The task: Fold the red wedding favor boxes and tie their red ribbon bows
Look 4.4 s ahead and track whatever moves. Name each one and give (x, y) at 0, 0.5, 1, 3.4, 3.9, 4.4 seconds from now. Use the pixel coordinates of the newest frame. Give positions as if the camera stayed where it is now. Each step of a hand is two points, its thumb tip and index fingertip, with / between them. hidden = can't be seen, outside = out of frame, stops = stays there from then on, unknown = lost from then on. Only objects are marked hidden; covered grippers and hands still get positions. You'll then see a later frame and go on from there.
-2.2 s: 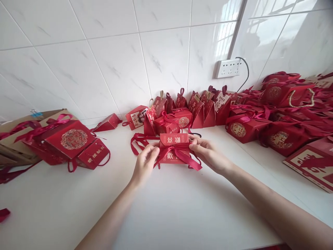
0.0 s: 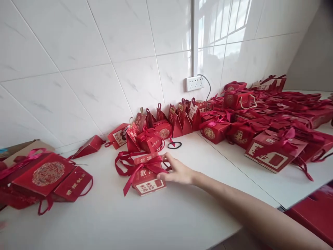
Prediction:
red favor box with ribbon bow and rectangular flaps: hidden (152, 165) (154, 165) (156, 196) stops

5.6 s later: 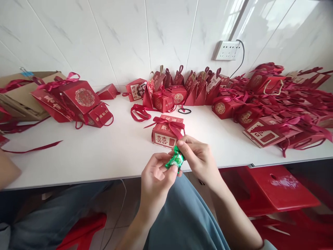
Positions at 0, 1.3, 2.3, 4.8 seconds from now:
green wrapped candy: (176, 159) (193, 159) (189, 168) hidden
left hand: (177, 163)/(172, 161) (173, 156)/(181, 164) (190, 174)/(193, 185) unknown
right hand: (176, 142)/(176, 163) (205, 160)/(195, 150) (194, 144)/(187, 150) unknown

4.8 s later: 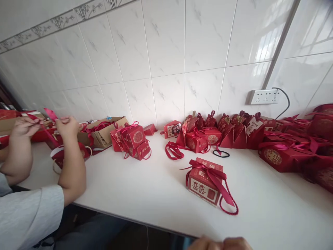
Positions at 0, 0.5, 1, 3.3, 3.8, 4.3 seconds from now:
red favor box with ribbon bow and rectangular flaps: (205, 181) (205, 181) (205, 181) (251, 198) (230, 188) (221, 192)
green wrapped candy: hidden (222, 221) (183, 200) hidden hidden hidden

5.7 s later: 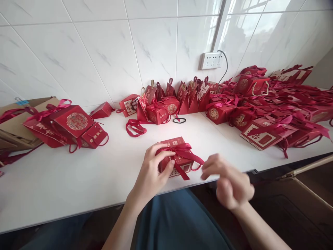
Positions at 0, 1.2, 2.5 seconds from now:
left hand: (171, 159)/(175, 155) (159, 148)/(155, 162) (164, 197)/(144, 151)
right hand: (210, 172)/(199, 175) (188, 142)/(192, 153) (181, 177)/(188, 141)

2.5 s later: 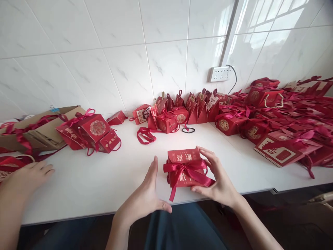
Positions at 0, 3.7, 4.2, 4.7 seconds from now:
red favor box with ribbon bow and rectangular flaps: (185, 168) (76, 160) hidden hidden
left hand: (173, 208)/(154, 158) (47, 158)/(56, 147) unknown
right hand: (192, 188)/(198, 151) (196, 173)/(191, 173) (209, 164)/(203, 167) (279, 149)/(297, 141)

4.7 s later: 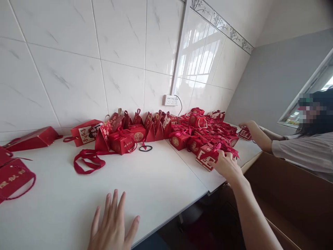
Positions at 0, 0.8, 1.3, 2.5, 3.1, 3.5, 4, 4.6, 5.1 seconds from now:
red favor box with ribbon bow and rounded flaps: (210, 157) (205, 161) (135, 202) (85, 235) (92, 226) (91, 228) (101, 221) (105, 221) (105, 220)
left hand: (132, 220)/(125, 193) (134, 222)/(131, 202) (111, 219)/(110, 199) (111, 226)/(114, 211) (112, 214)/(108, 206) (85, 231)/outside outside (111, 210)/(116, 205) (115, 208)/(116, 206)
right hand: (209, 160)/(217, 153) (218, 164)/(217, 162) (162, 193)/(157, 179) (136, 223)/(130, 216) (131, 244)/outside (127, 247)/outside (118, 249)/outside outside (138, 231)/(139, 246)

